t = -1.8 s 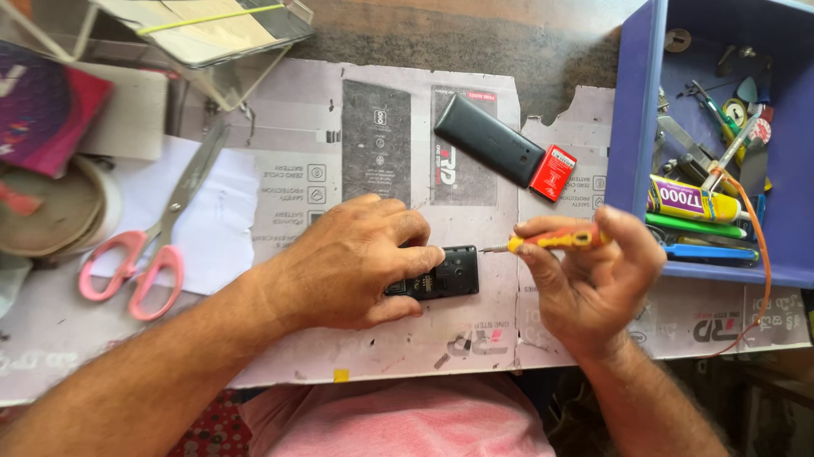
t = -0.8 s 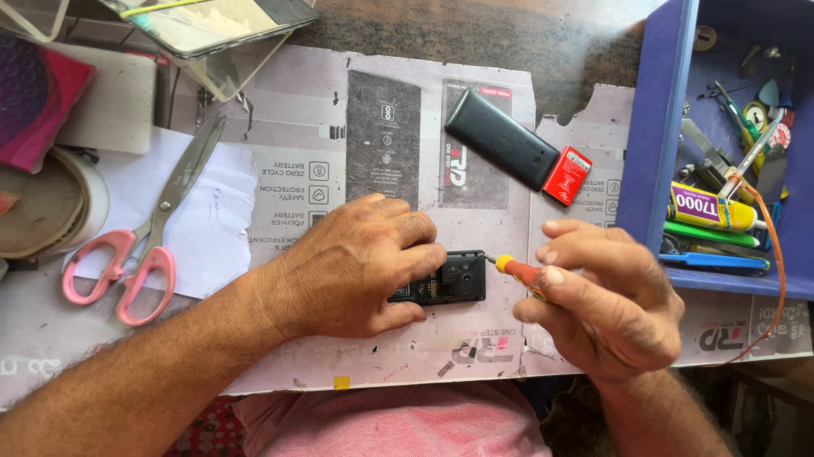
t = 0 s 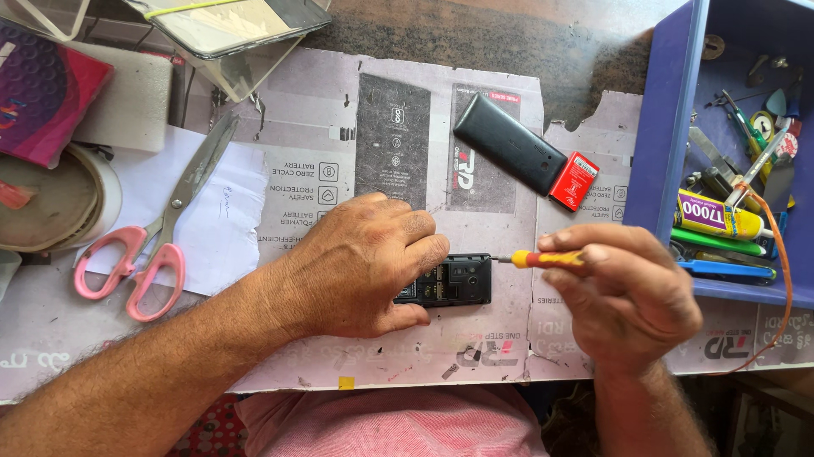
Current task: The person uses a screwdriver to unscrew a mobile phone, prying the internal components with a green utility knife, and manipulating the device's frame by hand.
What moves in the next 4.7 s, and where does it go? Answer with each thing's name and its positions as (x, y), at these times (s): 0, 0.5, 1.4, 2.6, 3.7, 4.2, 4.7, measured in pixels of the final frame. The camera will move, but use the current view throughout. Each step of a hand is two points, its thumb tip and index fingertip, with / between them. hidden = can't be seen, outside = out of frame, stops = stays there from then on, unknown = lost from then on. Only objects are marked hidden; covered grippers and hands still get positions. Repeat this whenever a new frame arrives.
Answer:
yellow and orange screwdriver: (542, 259) (562, 254) (493, 253) (492, 253) (458, 258) (462, 257) (476, 241)
left hand: (419, 324)/(432, 258) (409, 317)/(436, 239) (402, 321)/(433, 219) (400, 321)/(427, 216) (411, 304)/(432, 210) stops
right hand: (551, 271)/(591, 252) (575, 266)/(638, 237) (494, 264)/(552, 234) (494, 265)/(546, 231) (462, 294)/(493, 259) (469, 273)/(496, 242) (496, 261)/(518, 223)

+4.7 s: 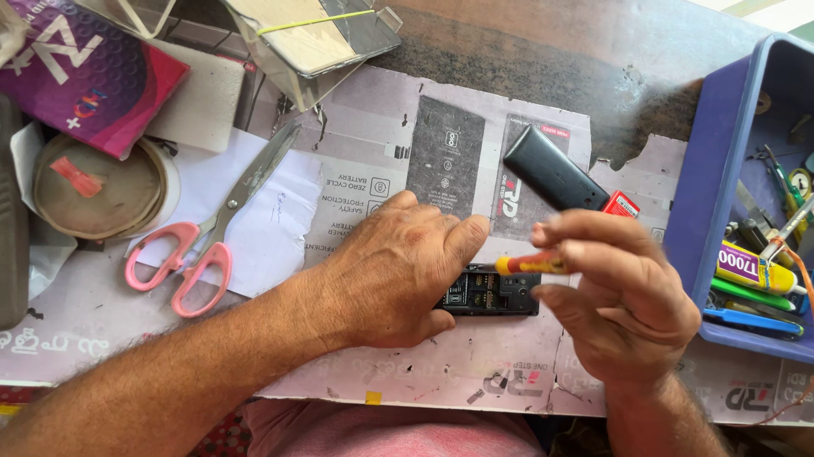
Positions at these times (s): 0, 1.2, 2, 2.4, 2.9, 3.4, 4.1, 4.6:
yellow and orange screwdriver: (524, 265) (521, 267) (525, 283) (522, 281) (519, 283) (523, 279) (529, 277) (551, 264)
left hand: (445, 328)/(474, 230) (452, 320)/(479, 227) (453, 324)/(474, 241) (457, 325)/(475, 247) (455, 326)/(472, 246) (453, 325)/(474, 248) (452, 323)/(477, 248) (462, 313)/(482, 240)
right hand: (542, 287)/(571, 252) (543, 285)/(559, 260) (530, 316)/(563, 284) (528, 298)/(556, 275) (535, 299)/(558, 278) (535, 300)/(555, 271) (527, 297)/(552, 264) (546, 280)/(587, 247)

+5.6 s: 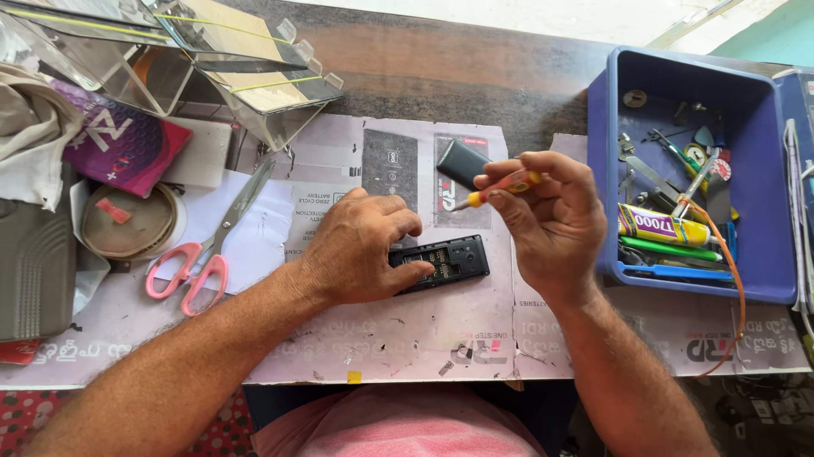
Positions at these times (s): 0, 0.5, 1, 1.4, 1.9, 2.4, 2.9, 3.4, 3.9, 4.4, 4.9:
yellow and orange screwdriver: (499, 188) (504, 195) (531, 193) (586, 339) (633, 294) (645, 336) (691, 271) (669, 331) (640, 349) (591, 372) (562, 372)
black mobile phone body: (439, 263) (443, 272) (443, 272) (454, 270) (470, 269) (474, 271) (466, 272) (464, 264) stops
blue plastic tool tray: (691, 174) (691, 174) (691, 174) (691, 174) (693, 188) (692, 198) (764, 189) (775, 153) stops
left hand: (425, 274)/(413, 239) (417, 219)/(412, 212) (403, 214)/(404, 208) (429, 242)/(432, 220) (456, 266)/(454, 236) (454, 262)/(443, 226) (448, 264)/(431, 229) (463, 299)/(452, 267) (458, 354)/(445, 351) (485, 317)/(472, 316) (479, 308)/(470, 305)
right hand: (497, 194)/(525, 161) (508, 200)/(540, 164) (513, 203)/(537, 165) (540, 308)/(584, 266) (624, 282)/(645, 273) (626, 298)/(660, 287) (684, 247)/(702, 239) (646, 304)/(672, 288) (625, 336)/(638, 296) (564, 349)/(569, 326) (543, 363)/(540, 321)

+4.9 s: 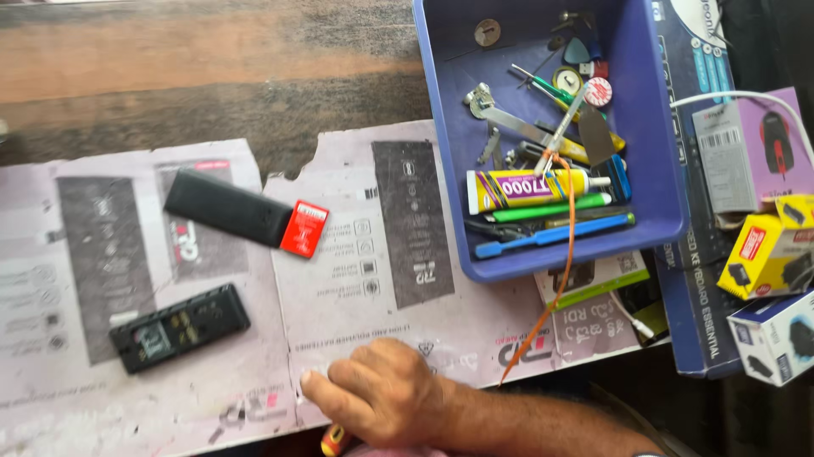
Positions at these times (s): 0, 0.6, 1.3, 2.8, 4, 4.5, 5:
yellow and orange screwdriver: (336, 439) (264, 334) (316, 191) (407, 264) (352, 277) (394, 362) (511, 314)
black mobile phone body: (179, 328) (179, 328) (206, 307) (350, 319) stops
black phone back cover: (228, 208) (228, 208) (281, 189) (365, 224) (382, 238) stops
red phone battery: (304, 230) (304, 230) hidden (406, 251) hidden (428, 254) (428, 254)
left hand: (394, 306)/(389, 301) (327, 455)/(335, 435) (199, 327)/(195, 275) (343, 250)/(336, 246) (112, 236)/(122, 226) (119, 236)/(117, 228) (360, 242)/(362, 238)
right hand: (323, 425)/(310, 380) (257, 329)/(248, 312) (310, 215)/(342, 201) (404, 269)/(420, 253) (339, 294)/(341, 261) (356, 360)/(360, 329) (460, 319)/(475, 291)

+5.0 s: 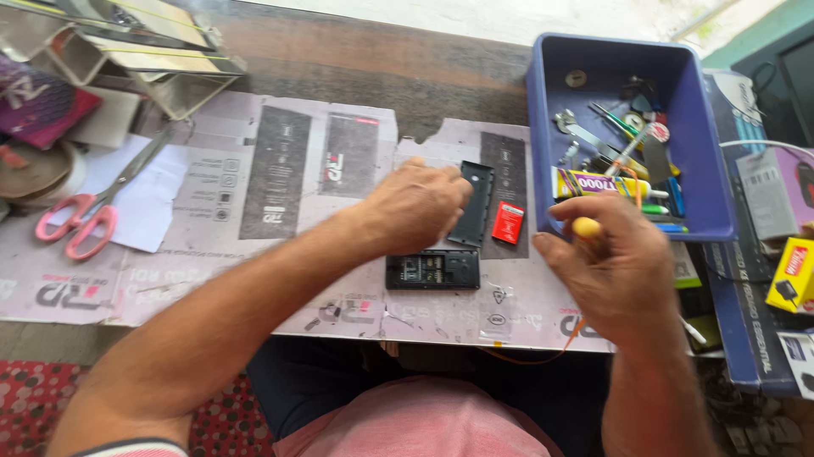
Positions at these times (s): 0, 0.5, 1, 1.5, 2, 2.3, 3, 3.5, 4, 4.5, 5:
yellow and orange screwdriver: (586, 234) (557, 250) (482, 262) (477, 281) (471, 281) (459, 276) (427, 272) (431, 277) (425, 277) (423, 280) (435, 272)
left hand: (445, 205)/(446, 203) (417, 280)/(424, 237) (395, 307)/(418, 258) (399, 302)/(411, 258) (397, 302)/(415, 258) (396, 302)/(412, 258) (396, 304)/(411, 260) (397, 305)/(413, 262) (395, 301)/(408, 259) stops
right hand: (542, 242)/(557, 216) (529, 262)/(537, 240) (475, 273)/(513, 233) (471, 291)/(504, 262) (468, 289)/(496, 261) (455, 283)/(481, 252) (446, 290)/(444, 266) (437, 300)/(440, 276) (436, 289)/(434, 266) (431, 306)/(434, 280) (444, 286)/(454, 263)

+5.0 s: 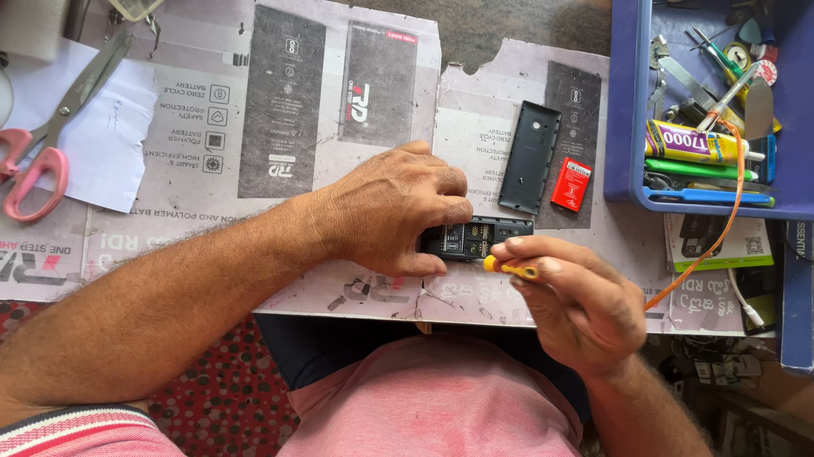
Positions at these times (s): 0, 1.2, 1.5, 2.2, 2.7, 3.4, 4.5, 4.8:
yellow and orange screwdriver: (511, 267) (587, 273) (584, 268) (566, 276) (564, 273) (569, 271) stops
left hand: (435, 275)/(459, 222) (432, 278)/(472, 235) stops
right hand: (519, 283)/(545, 263) (585, 281)/(644, 263) (581, 278)/(637, 259) (568, 297)/(603, 274) (559, 299)/(599, 270) (564, 292)/(593, 267) (575, 283)/(596, 264) (574, 287)/(595, 256)

